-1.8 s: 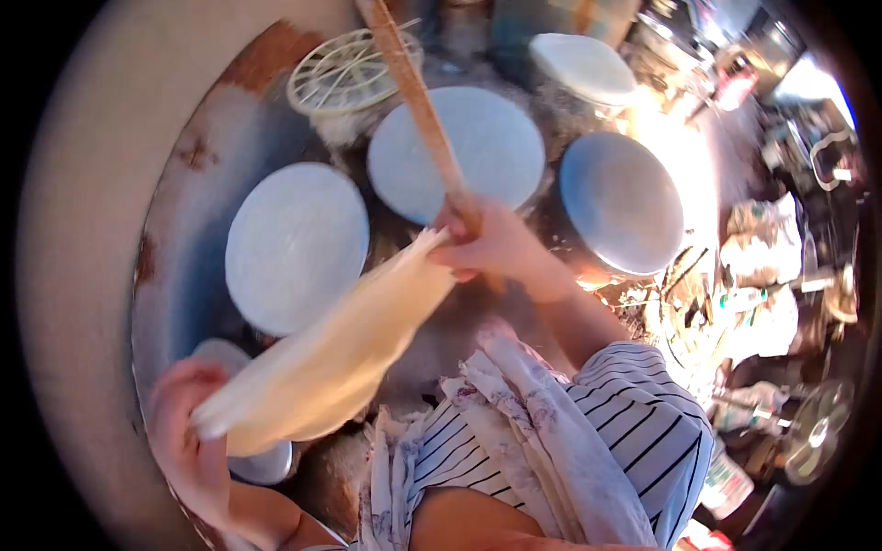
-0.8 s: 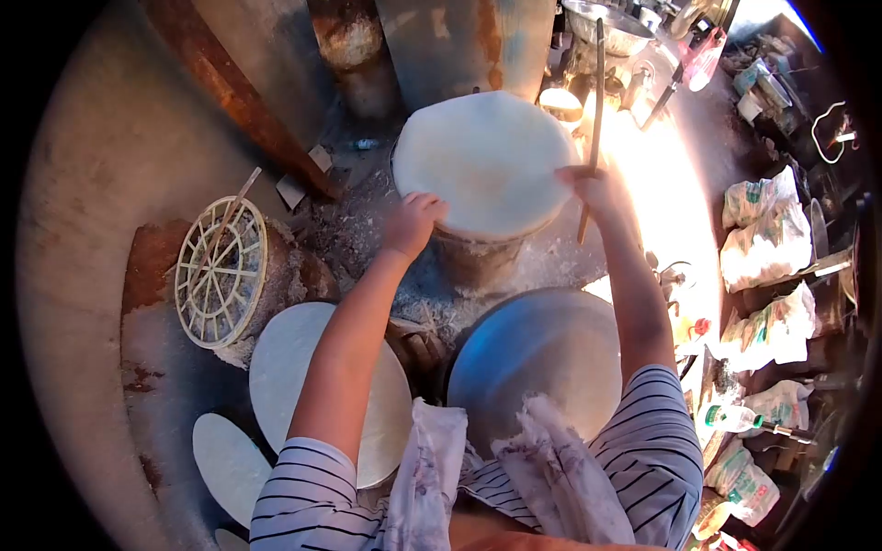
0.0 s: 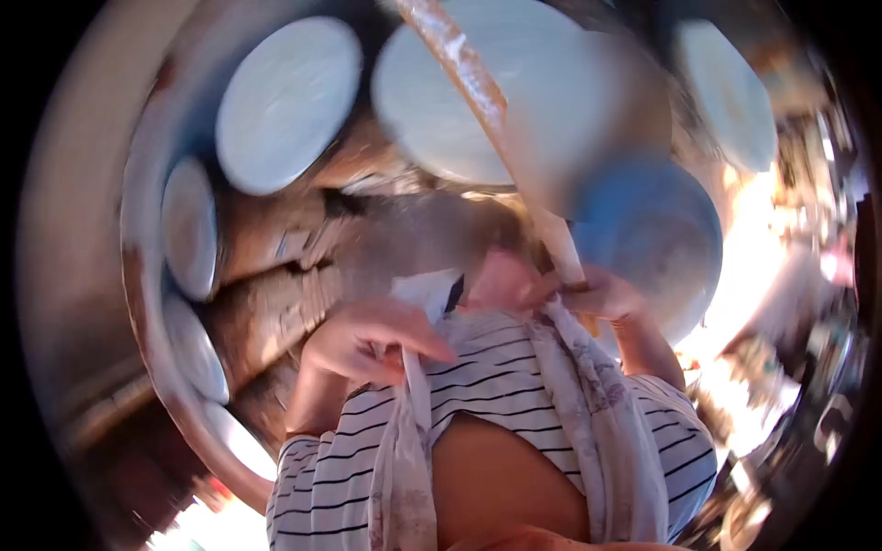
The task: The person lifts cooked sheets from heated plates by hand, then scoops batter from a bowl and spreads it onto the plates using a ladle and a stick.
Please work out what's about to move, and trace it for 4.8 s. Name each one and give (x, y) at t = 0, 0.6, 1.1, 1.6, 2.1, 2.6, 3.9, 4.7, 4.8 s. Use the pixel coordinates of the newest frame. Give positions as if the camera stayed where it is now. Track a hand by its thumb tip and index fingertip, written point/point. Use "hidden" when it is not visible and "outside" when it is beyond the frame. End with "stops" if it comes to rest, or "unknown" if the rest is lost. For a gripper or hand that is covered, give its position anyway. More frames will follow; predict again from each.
flat wooden stick: (507, 145) (275, 401) (304, 452) (328, 486) (333, 479) (300, 523) (252, 474) (202, 212) (194, 214)
metal ladle: hidden (308, 496) (348, 495) (358, 503) (347, 488) (309, 549) (238, 515) (142, 264) (145, 254)
left hand: (405, 386)/(437, 334) (300, 470)/(301, 464) (342, 479)/(354, 483) (358, 494)/(362, 491) (349, 478)/(352, 476) (314, 547)/(320, 549) (245, 509)/(257, 517) (160, 250)/(164, 260) (161, 242)/(163, 241)
right hand: (561, 306)/(537, 297) (295, 396)/(300, 398) (299, 466)/(302, 469) (314, 478)/(320, 477) (329, 473)/(329, 473) (299, 517)/(299, 516) (272, 478)/(263, 468) (230, 260)/(228, 235) (224, 254)/(215, 231)

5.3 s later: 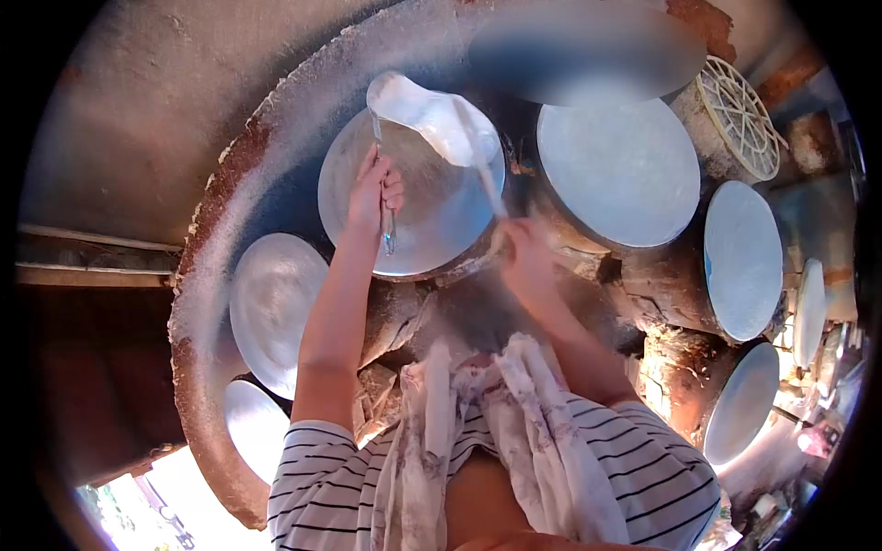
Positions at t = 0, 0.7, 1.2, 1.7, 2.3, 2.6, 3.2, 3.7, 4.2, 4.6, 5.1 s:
flat wooden stick: (487, 176) (445, 176) (462, 160) (449, 157) (408, 127) (416, 136) (398, 185) (416, 125) (462, 204) (370, 287) (406, 303)
metal ladle: (382, 158) (341, 181) (319, 228) (322, 222) (317, 245) (306, 269) (324, 285) (374, 309) (368, 310) (284, 382) (284, 405)
left hand: (386, 159)/(384, 149) (336, 181)/(337, 199) (313, 236)/(317, 255) (321, 231)/(332, 252) (325, 258)/(319, 248) (326, 269)/(301, 262) (348, 285)/(318, 284) (400, 322)/(368, 311) (405, 342)/(366, 320) (312, 402)/(280, 369) (318, 428)/(286, 393)
right hand: (510, 244)/(504, 216) (472, 230)/(460, 204) (499, 197)/(483, 176) (493, 150)/(471, 138) (450, 130)/(432, 131) (455, 127)/(441, 126) (459, 155)/(440, 164) (460, 130)/(440, 128) (553, 209)/(537, 201) (380, 309)/(382, 302) (421, 330)/(419, 312)

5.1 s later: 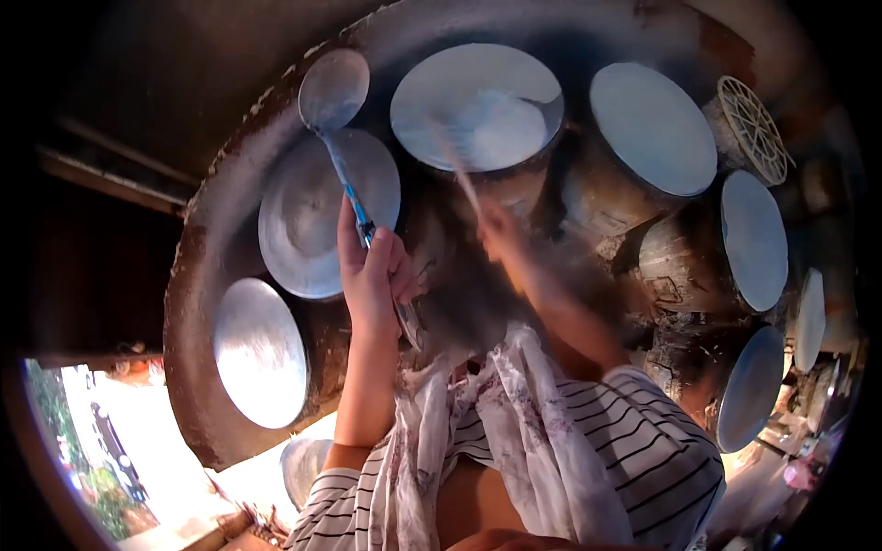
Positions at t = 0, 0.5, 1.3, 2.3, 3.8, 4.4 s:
flat wooden stick: (469, 190) (520, 174) (576, 107) (536, 174) (365, 162) (318, 178)
metal ladle: (353, 200) (438, 127) (493, 103) (397, 121) (293, 201) (269, 252)
left hand: (385, 230)/(357, 193) (466, 164)/(436, 128) (490, 96)/(491, 107) (382, 117)/(385, 137) (302, 205)/(290, 193) (271, 255)/(268, 243)
right hand: (478, 218)/(477, 204) (553, 200)/(547, 183) (600, 147)/(592, 127) (555, 189)/(544, 175) (399, 198)/(385, 180) (360, 201)/(344, 191)

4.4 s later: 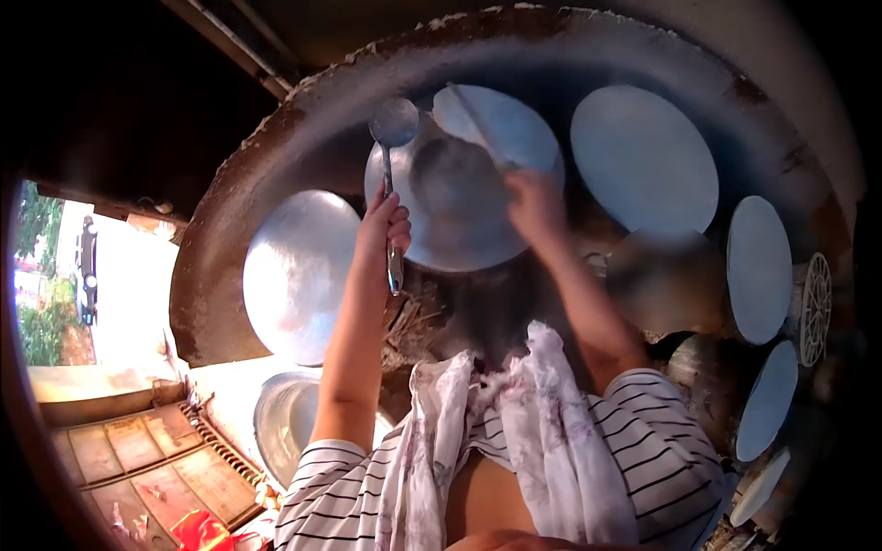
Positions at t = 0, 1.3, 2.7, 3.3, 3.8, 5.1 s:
flat wooden stick: (489, 145) (502, 99) (501, 175) (528, 217) (458, 286) (554, 260)
metal ladle: (390, 190) (376, 212) (399, 312) (451, 280) (325, 370) (450, 231)
left hand: (393, 196)/(391, 178) (387, 223)/(367, 202) (432, 330)/(392, 310) (480, 321)/(438, 285) (364, 402)/(321, 361) (487, 279)/(449, 231)
right hand: (521, 196)/(511, 176) (544, 139)/(528, 131) (558, 155)/(538, 154) (606, 229)/(591, 223) (466, 312)/(469, 301) (599, 276)/(588, 270)

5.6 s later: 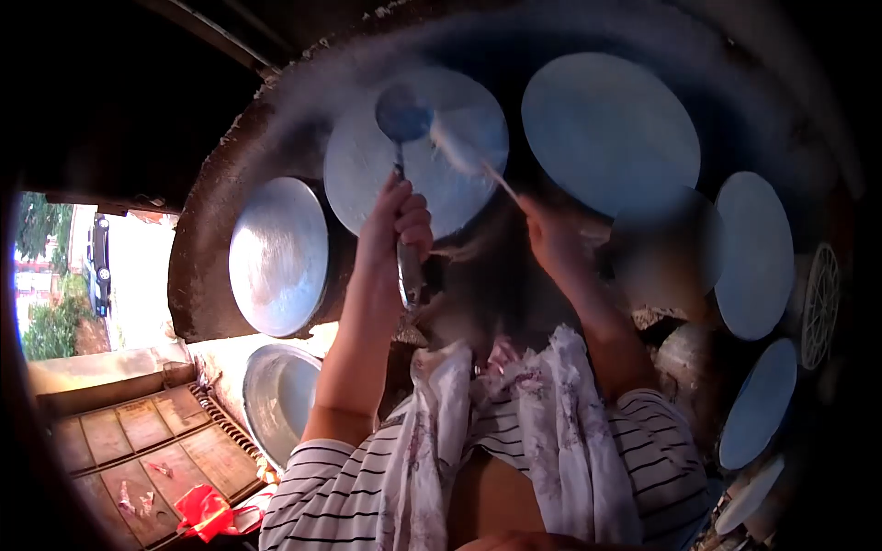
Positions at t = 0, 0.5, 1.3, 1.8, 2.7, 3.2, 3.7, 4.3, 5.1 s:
flat wooden stick: (500, 182) (525, 209) (398, 249) (311, 229) (276, 230) (269, 243) (253, 245) (265, 217) (240, 261)
metal ladle: (401, 186) (394, 191) (267, 268) (278, 250) (243, 270) (212, 314) (207, 319) (202, 325) (196, 329)
left hand: (400, 182)/(397, 178) (398, 183)/(392, 187) (262, 261)/(263, 282) (281, 251)/(280, 238) (249, 274)/(240, 260) (218, 320)/(209, 304) unknown
right hand: (539, 218)/(530, 198) (539, 246)/(536, 230) (440, 284)/(428, 259) (333, 268)/(323, 247) (301, 254)/(293, 247) (299, 277)/(292, 270) (288, 258)/(278, 258) (290, 215)/(280, 218) (274, 236)/(266, 241)

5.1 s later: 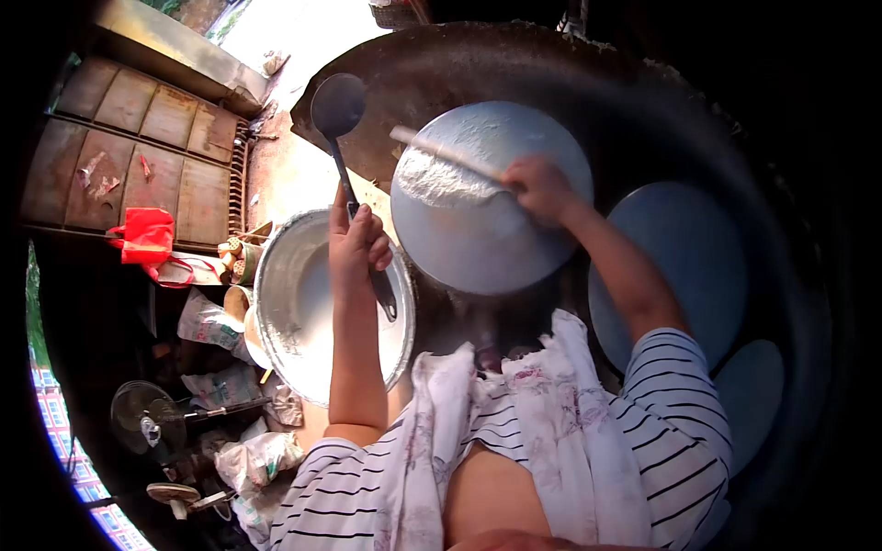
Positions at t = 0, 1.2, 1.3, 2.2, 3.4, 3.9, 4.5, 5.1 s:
flat wooden stick: (462, 161) (510, 240) (518, 216) (432, 321) (559, 279) (565, 249) (537, 254) (498, 292)
metal ladle: (347, 190) (347, 220) (359, 223) (224, 319) (341, 290) (416, 269) (446, 246) (456, 261)
left hand: (366, 207)/(348, 180) (366, 240)/(343, 202) (376, 235)/(356, 197) (239, 348)/(224, 304) (365, 335)/(342, 278) (432, 318)/(416, 253) (444, 240)/(443, 241) (464, 250)/(455, 265)
right hand: (523, 191)/(511, 184) (571, 267)/(560, 254) (551, 258)/(545, 247) (427, 337)/(437, 332) (561, 319)/(562, 302) (569, 295)/(574, 275) (545, 313)/(549, 293) (498, 341)/(498, 324)

